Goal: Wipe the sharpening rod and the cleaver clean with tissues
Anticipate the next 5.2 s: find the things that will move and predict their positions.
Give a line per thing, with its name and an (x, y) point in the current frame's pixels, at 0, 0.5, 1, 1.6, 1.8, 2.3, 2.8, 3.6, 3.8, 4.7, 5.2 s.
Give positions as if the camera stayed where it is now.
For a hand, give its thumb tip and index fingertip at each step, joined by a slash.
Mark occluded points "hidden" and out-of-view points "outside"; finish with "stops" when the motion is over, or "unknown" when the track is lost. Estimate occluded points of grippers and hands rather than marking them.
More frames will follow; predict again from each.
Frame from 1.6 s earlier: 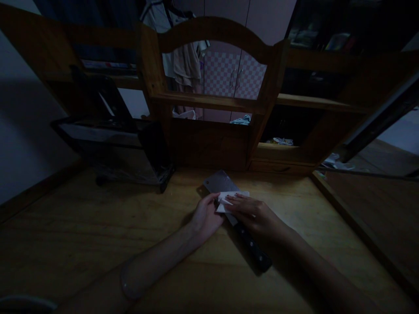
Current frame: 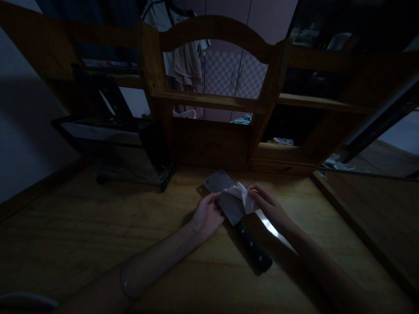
white tissue: (242, 196) (232, 203) (231, 199) (235, 210) (237, 212) (231, 217) (240, 210) (237, 202) (227, 208) (228, 201) (250, 184)
right hand: (251, 191)/(249, 196) (240, 205)/(233, 204) (235, 215)/(223, 204) (244, 222)/(235, 219) (247, 223)/(237, 220) (239, 231)/(230, 230) (248, 221)/(238, 219) (243, 207)/(234, 199) (235, 218)/(223, 209) (235, 213)/(223, 204) (255, 189)/(250, 186)

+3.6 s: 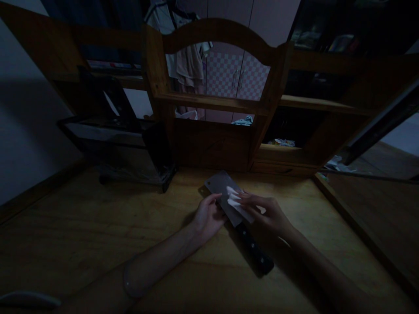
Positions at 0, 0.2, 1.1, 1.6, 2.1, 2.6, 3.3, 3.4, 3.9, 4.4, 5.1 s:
steel cleaver with black handle: (235, 217) (235, 217) (235, 220) (235, 212) (231, 220) (226, 227) (245, 218) (245, 218) (244, 222) (248, 225) (248, 225)
white tissue: (238, 203) (229, 209) (230, 202) (251, 185) (253, 227) (255, 265) (279, 243) (274, 219) (243, 197) (245, 204) (235, 185)
left hand: (222, 195)/(226, 194) (224, 195)/(230, 195) (224, 196)/(228, 193) (221, 191)/(228, 190) (215, 184)/(227, 195) unknown
right hand: (245, 208)/(236, 200) (236, 219)/(224, 210) (236, 214)/(225, 205) (257, 190)/(251, 187) (251, 217)/(250, 219) (251, 251)/(245, 250) (277, 225)/(272, 225) (279, 207)/(270, 207) (253, 182)/(246, 186) (255, 185)/(242, 188) (255, 187)/(237, 190)

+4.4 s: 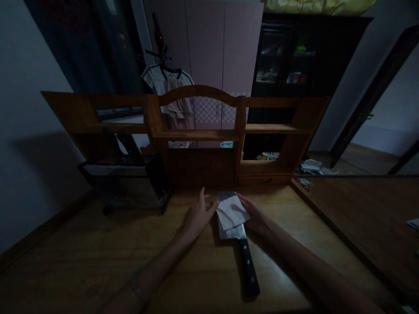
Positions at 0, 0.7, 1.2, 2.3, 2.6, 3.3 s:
steel cleaver with black handle: (236, 230) (235, 229) (233, 230) (228, 241) (229, 243) (231, 239)
white tissue: (232, 212) (220, 197) (223, 197) (215, 202) stops
right hand: (237, 195)/(228, 199) (237, 196)/(224, 202) (238, 196)/(225, 198) (227, 211)/(230, 215) (228, 211)/(231, 216) (231, 208)/(232, 212)

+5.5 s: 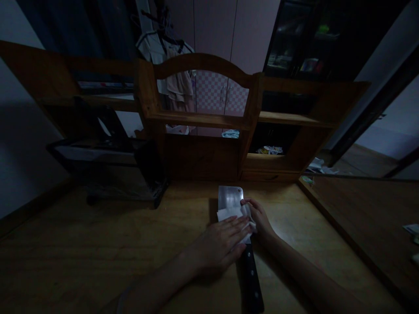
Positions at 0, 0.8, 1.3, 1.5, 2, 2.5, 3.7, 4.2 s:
white tissue: (236, 218) (230, 199) (234, 219) (223, 205) (236, 221) (227, 219) (234, 218) (230, 221)
left hand: (243, 247)/(254, 228) (240, 238)/(243, 206) (244, 257)/(251, 231) (236, 230)/(240, 215) (242, 253)/(255, 239) (236, 248)/(244, 234) (245, 259)/(254, 227) (239, 256)/(248, 242)

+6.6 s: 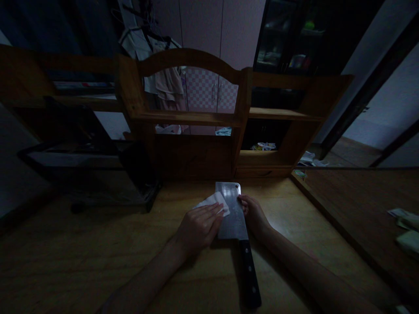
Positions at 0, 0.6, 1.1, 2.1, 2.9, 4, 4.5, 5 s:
steel cleaver with black handle: (235, 227) (235, 227) (235, 227) (233, 235) (228, 237) stops
white tissue: (215, 204) (216, 204) (217, 204) (227, 204) (221, 193) (213, 202) stops
left hand: (221, 220)/(229, 213) (221, 220)/(228, 213) (222, 220)/(230, 213) (235, 235)/(242, 212) (231, 206)/(235, 192) unknown
right hand: (240, 196)/(240, 201) (239, 197)/(239, 201) (239, 197)/(239, 201) (239, 197)/(230, 202) (227, 213)/(227, 205) stops

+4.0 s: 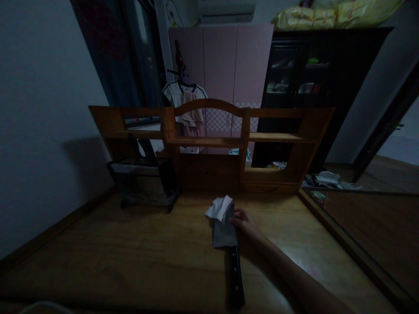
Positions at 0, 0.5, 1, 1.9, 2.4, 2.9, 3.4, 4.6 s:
white tissue: (219, 208) (219, 208) (220, 206) (211, 204) (225, 201) (209, 203) (230, 206) (214, 206)

